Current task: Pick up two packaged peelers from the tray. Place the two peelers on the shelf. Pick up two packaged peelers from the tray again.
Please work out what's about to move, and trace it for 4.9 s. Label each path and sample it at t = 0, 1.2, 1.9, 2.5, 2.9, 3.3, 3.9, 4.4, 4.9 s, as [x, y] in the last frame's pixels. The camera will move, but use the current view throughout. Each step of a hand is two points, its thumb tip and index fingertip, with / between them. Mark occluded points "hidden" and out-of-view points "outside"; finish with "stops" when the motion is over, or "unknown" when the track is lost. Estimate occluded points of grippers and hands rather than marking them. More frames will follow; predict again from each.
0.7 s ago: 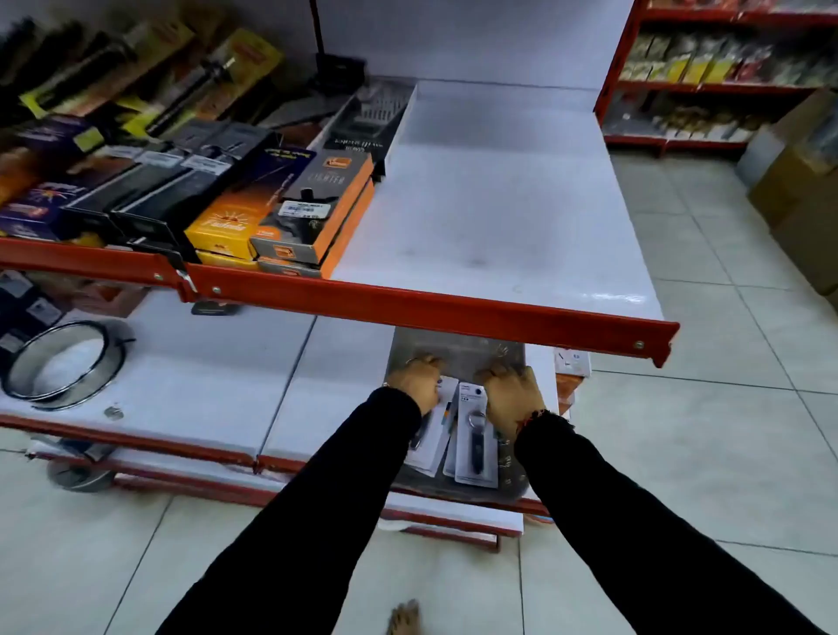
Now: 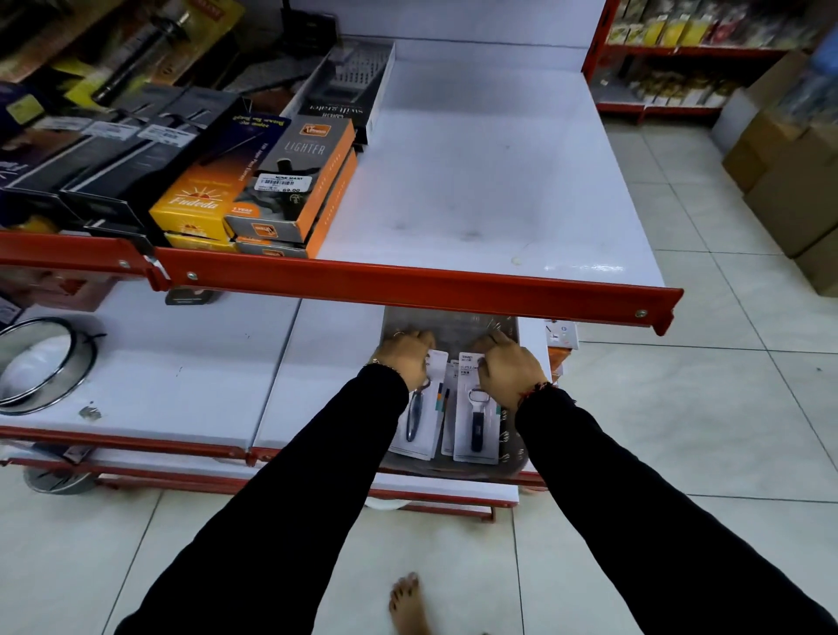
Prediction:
packaged dark-handled peeler: [418, 406] [380, 164] [391, 226] [386, 220] stops
packaged dark-handled peeler: [478, 410] [516, 165] [464, 233] stops
packaged white-handled peeler: hidden [424, 411] [424, 411] [424, 411] [424, 411] [428, 411] [419, 408] [419, 424] [437, 386]
packaged white-handled peeler: hidden [466, 415] [466, 415] [466, 415] [466, 415] [464, 412] [469, 408] [495, 422] [599, 362]
left hand: [420, 367]/[426, 347] [344, 41]/[364, 25] [390, 164]/[403, 145] [418, 223]/[433, 187] [428, 368]/[438, 344] [425, 381]/[423, 357] [413, 374]/[422, 353] [402, 380]/[410, 340] [428, 305]/[422, 231]
right hand: [484, 365]/[473, 350] [564, 57]/[532, 34] [471, 170]/[459, 152] [479, 234]/[470, 219] [479, 384]/[480, 366] [473, 385]/[471, 363] [472, 360]/[467, 350] [519, 371]/[496, 339] [656, 247]/[613, 218]

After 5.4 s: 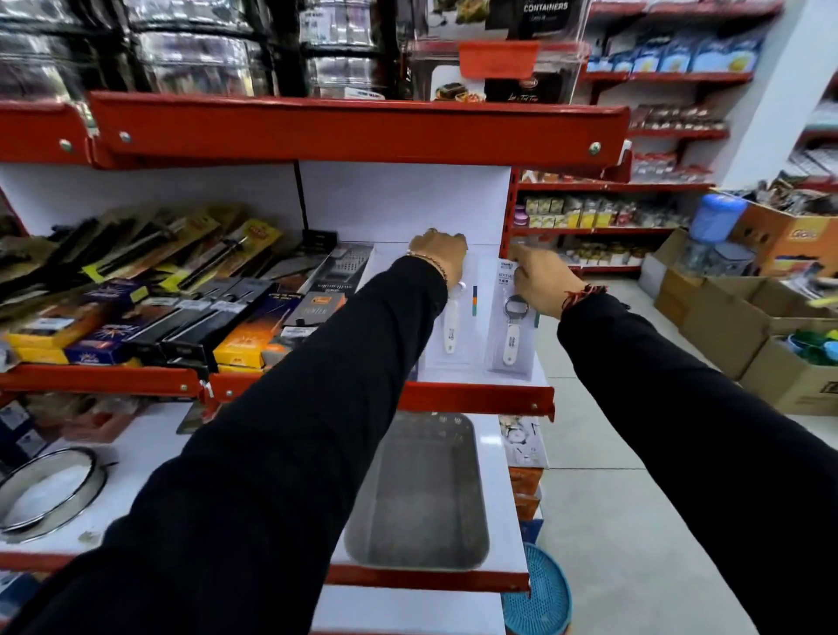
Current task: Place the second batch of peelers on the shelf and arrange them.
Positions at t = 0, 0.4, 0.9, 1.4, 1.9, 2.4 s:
packaged dark-handled peeler: [361, 351] [361, 351] [361, 351] [377, 355] [380, 355] [361, 343]
packaged white-handled peeler: [453, 314] [461, 346] [456, 360] stops
packaged white-handled peeler: [513, 318] [515, 353] [509, 361] stops
left hand: [453, 286]/[450, 250] [461, 333]/[455, 306] [444, 327]/[451, 307] [352, 357]/[369, 340] [360, 358]/[358, 365] [434, 351]/[439, 335]
right hand: [528, 275]/[512, 275] [514, 312]/[499, 310] [511, 329]/[493, 308] [438, 352]/[426, 331] [420, 374]/[403, 349] [499, 356]/[494, 332]

